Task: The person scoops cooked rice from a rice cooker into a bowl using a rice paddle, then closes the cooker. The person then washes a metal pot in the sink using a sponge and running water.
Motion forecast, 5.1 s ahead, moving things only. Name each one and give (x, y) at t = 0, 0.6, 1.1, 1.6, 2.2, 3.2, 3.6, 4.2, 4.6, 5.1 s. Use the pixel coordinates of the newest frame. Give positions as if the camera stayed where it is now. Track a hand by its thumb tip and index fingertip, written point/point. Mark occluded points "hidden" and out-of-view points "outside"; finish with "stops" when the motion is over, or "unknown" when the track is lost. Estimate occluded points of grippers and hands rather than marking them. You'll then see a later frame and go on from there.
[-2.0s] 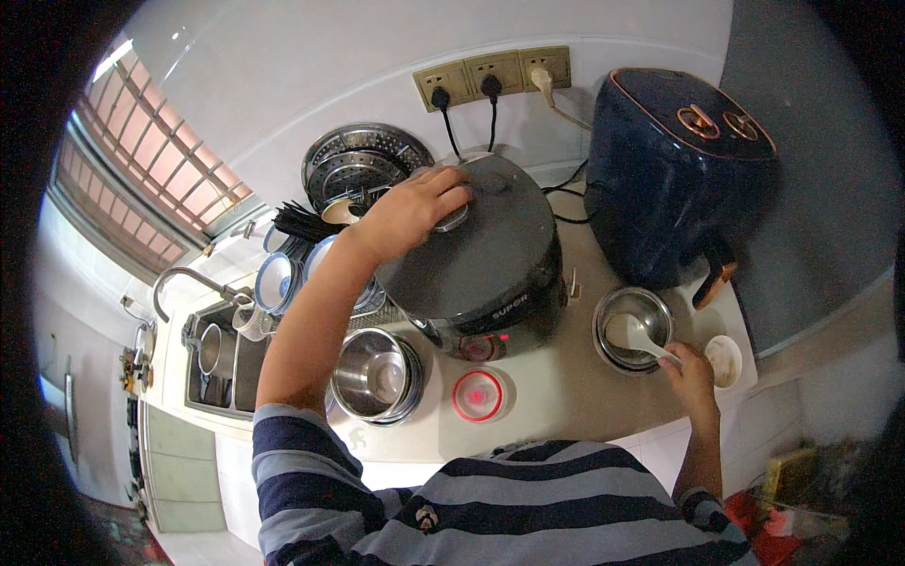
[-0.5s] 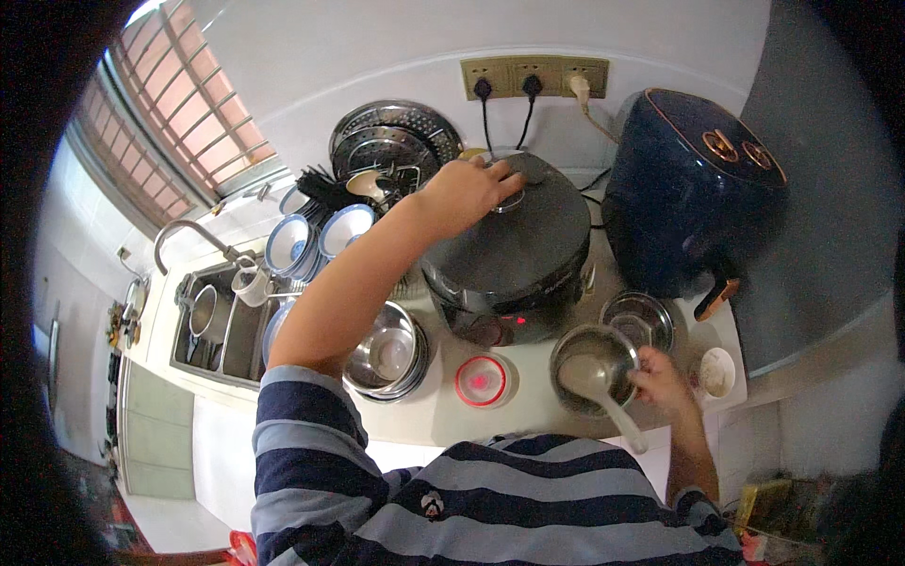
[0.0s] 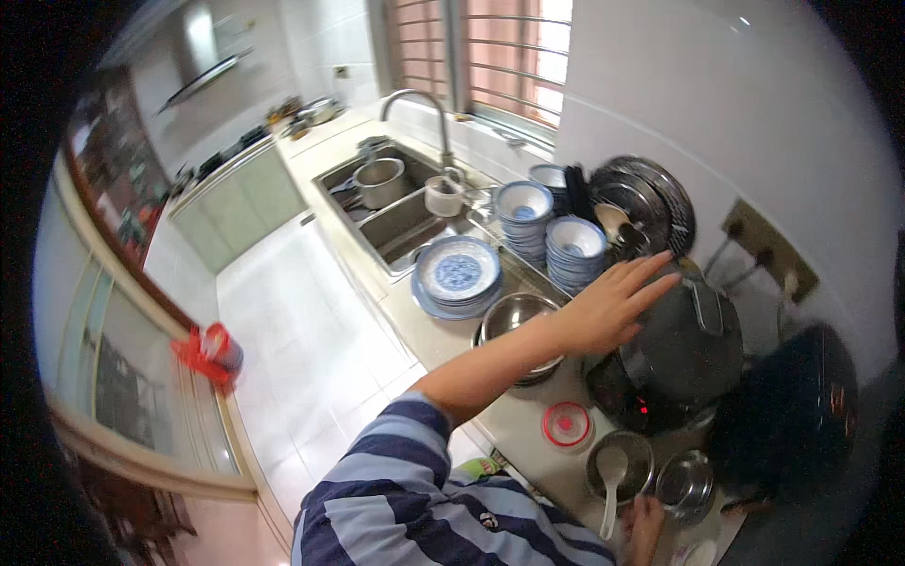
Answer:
left hand: (632, 323)/(670, 274) (330, 359)/(344, 370) (268, 399)/(269, 402) (279, 337)/(279, 342) (271, 303)/(269, 308) (319, 229)/(315, 235) (296, 291)/(300, 294) (293, 284)/(302, 291) (303, 273)/(309, 275) (352, 195)/(350, 187)
right hand: (638, 498)/(637, 502) (502, 418)/(510, 409) (318, 375)/(327, 362) (313, 271)/(321, 263) (319, 230)/(328, 225) (315, 304)/(327, 307) (309, 306)/(311, 302) (303, 294)/(306, 292) (311, 299)/(317, 303) (322, 291)/(331, 297)

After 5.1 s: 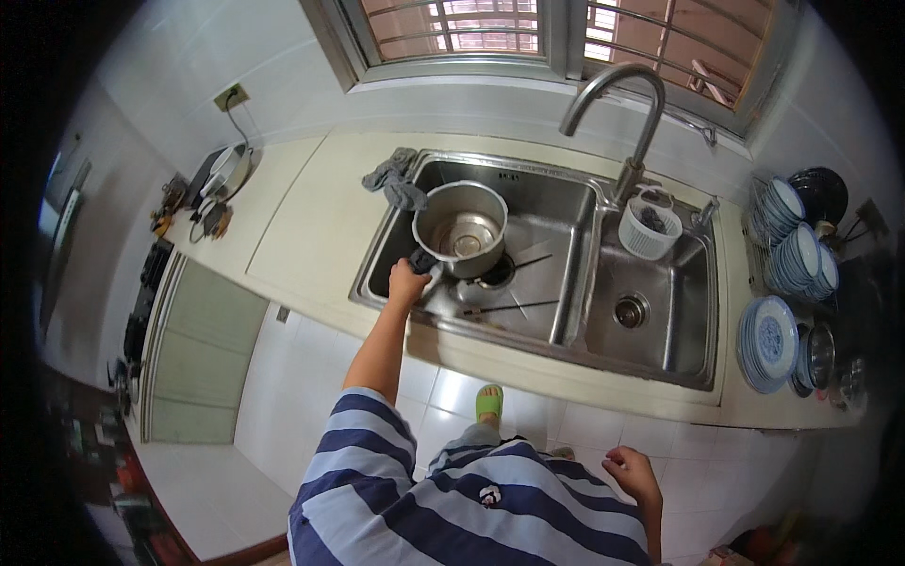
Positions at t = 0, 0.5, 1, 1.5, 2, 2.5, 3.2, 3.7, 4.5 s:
metal pot with black handle: (461, 229) (471, 229) (540, 249) (537, 251) (534, 244) stops
left hand: (432, 278)/(411, 265) (441, 281)/(428, 274) (483, 285)/(480, 272) (474, 283)/(469, 258) (458, 244)/(461, 241) (457, 236)/(448, 242) (539, 191)/(548, 193) (565, 204)/(563, 214) (476, 331)/(478, 327)
right hand: (604, 463)/(609, 456) (577, 433)/(583, 426) (596, 411)/(603, 403) (593, 397)/(600, 389) (572, 393)/(579, 383) (610, 318)/(622, 297) (589, 179)/(573, 187) (586, 201)/(597, 203) (662, 215)/(675, 211)

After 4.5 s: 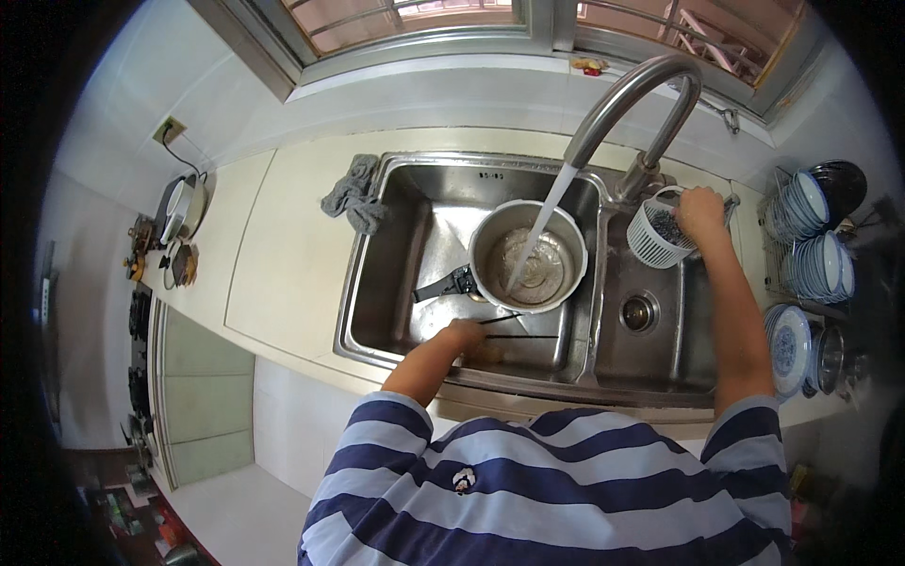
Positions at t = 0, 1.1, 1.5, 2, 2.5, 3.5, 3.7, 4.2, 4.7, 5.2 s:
metal pot with black handle: (527, 256) (527, 256) (527, 256) (527, 256) (527, 256) (528, 256) (530, 257) (502, 256) (475, 239) (475, 231)
yellow sponge: hidden (517, 252) (517, 246) (643, 283) (687, 248) (592, 286) (598, 304) (622, 304) (614, 305) (584, 311)
left hand: (475, 349)/(477, 342) (526, 237)/(523, 238) (510, 239)/(510, 240) (629, 280)/(630, 277) (682, 251)/(684, 249) (463, 284)/(452, 270) (455, 316)/(450, 310) (482, 322)/(483, 329) (459, 327)/(445, 332) (411, 306)/(409, 298)
right hand: (676, 213)/(690, 207) (673, 215)/(681, 204) (664, 211)/(670, 202) (739, 217)/(736, 195) (728, 225)/(719, 201) (610, 295)/(603, 292) (615, 313)/(608, 308) (638, 316)/(626, 305) (631, 313)/(622, 301) (598, 317)/(596, 315)

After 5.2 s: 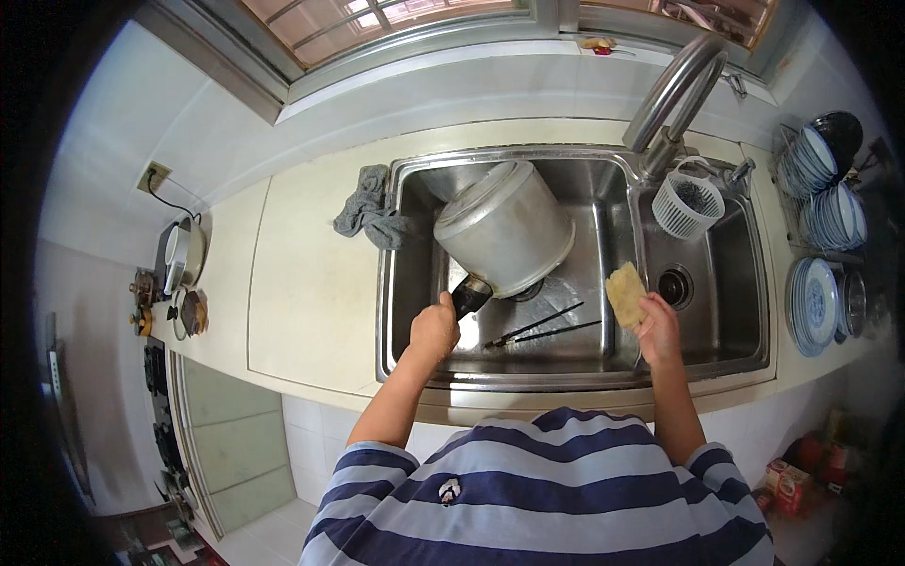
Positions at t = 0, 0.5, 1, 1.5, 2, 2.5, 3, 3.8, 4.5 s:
metal pot with black handle: (505, 229) (510, 248) (515, 248) (503, 248) (501, 249) (495, 233) (511, 249) stops
yellow sponge: (626, 294) (578, 295) (533, 297) (492, 297) (508, 260) (493, 283) hidden hidden (525, 201)
left hand: (450, 317)/(445, 309) (480, 339)/(473, 337) (483, 350)/(472, 350) (471, 344)/(468, 342) (473, 345)/(473, 340) (488, 335)/(491, 329) (484, 339)/(494, 339) (472, 339)/(467, 329) (487, 335)/(480, 334)
right hand: (645, 298)/(642, 297) (507, 305)/(506, 310) (496, 301)/(493, 290) (492, 329)/(498, 316) (536, 217)/(490, 228) (503, 309)/(501, 281) (467, 295)/(462, 291) (510, 294)/(512, 296) (526, 196)/(524, 199)

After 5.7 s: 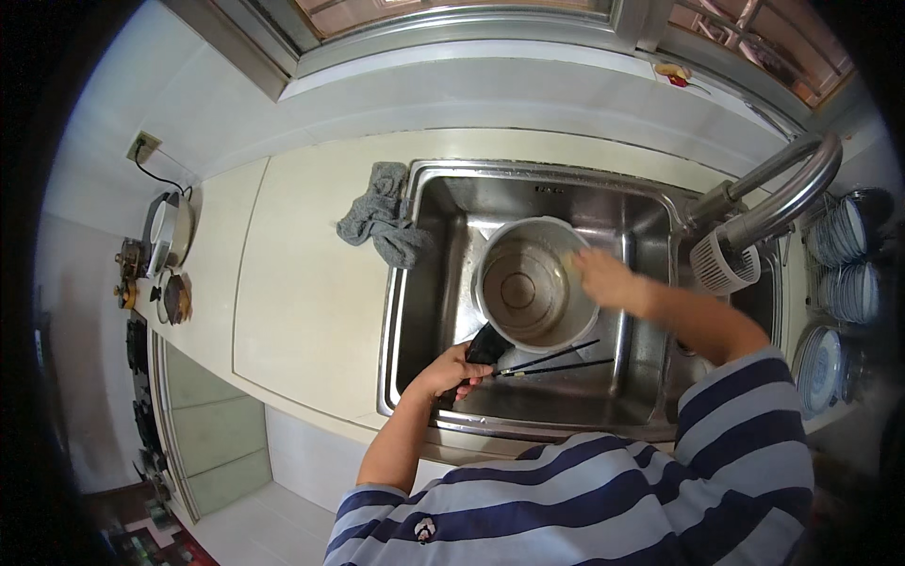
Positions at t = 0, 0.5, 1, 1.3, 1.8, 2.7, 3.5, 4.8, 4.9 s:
metal pot with black handle: (537, 284) (555, 290) (556, 291) (554, 292) (542, 276) (534, 270) (538, 273) (550, 300) (550, 298)
yellow sponge: (573, 265) (574, 246) (581, 302) hidden hidden hidden (602, 321) hidden hidden
left hand: (494, 370)/(484, 363) (513, 369)/(504, 350) (497, 371)/(493, 357) (493, 375)/(495, 370) (494, 373)/(495, 372) (508, 366)/(504, 358) (492, 363)/(485, 362) (487, 369)/(473, 343) (488, 368)/(473, 343)
right hand: (592, 284)/(575, 269) (580, 280)/(572, 265) (583, 324)/(579, 304) (570, 345)/(562, 331) (515, 361)/(519, 327) (517, 341)/(527, 322) (611, 290)/(612, 280) (552, 309)/(552, 302) (525, 314)/(523, 313)

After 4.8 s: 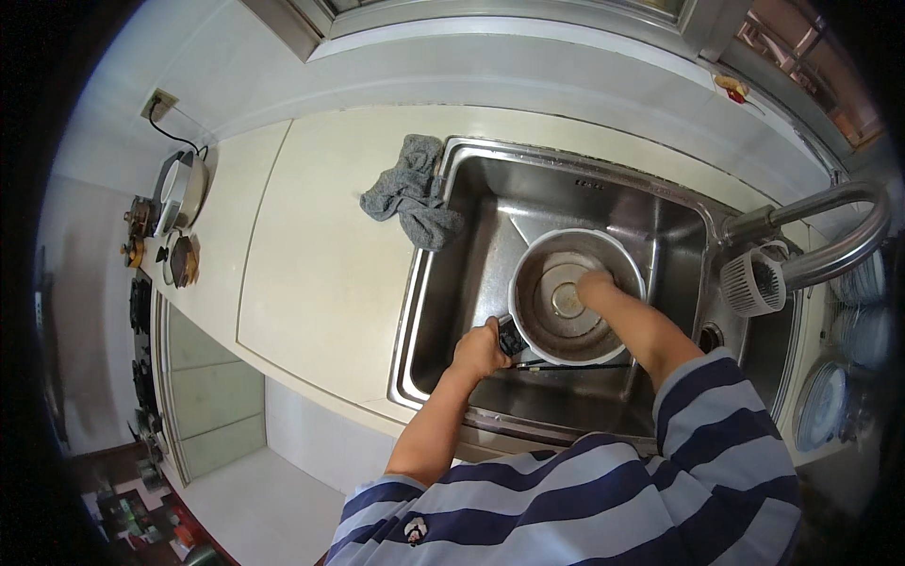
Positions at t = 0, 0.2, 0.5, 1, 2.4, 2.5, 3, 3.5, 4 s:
metal pot with black handle: (575, 297) (575, 295) (576, 295) (575, 292) (581, 285) (589, 286) (595, 278) (586, 278) (591, 292)
yellow sponge: hidden hidden hidden (543, 251) (633, 313) (664, 307) (596, 277) (582, 212) (623, 238)
left hand: (503, 361)/(491, 333) (505, 360)/(492, 333) (505, 360)/(491, 332) (505, 359)/(495, 332) (502, 334)/(497, 302) (504, 337)/(504, 304) (542, 362)/(536, 358) (538, 358)/(531, 359) (539, 371)/(532, 373)
right hand: (574, 305)/(574, 298) (546, 308)/(543, 306) (537, 303)/(538, 304) (553, 260)/(560, 257) (655, 320)/(653, 309) (669, 323)/(674, 306) (576, 331)/(589, 290) (546, 233)/(580, 201) (599, 250)/(622, 235)

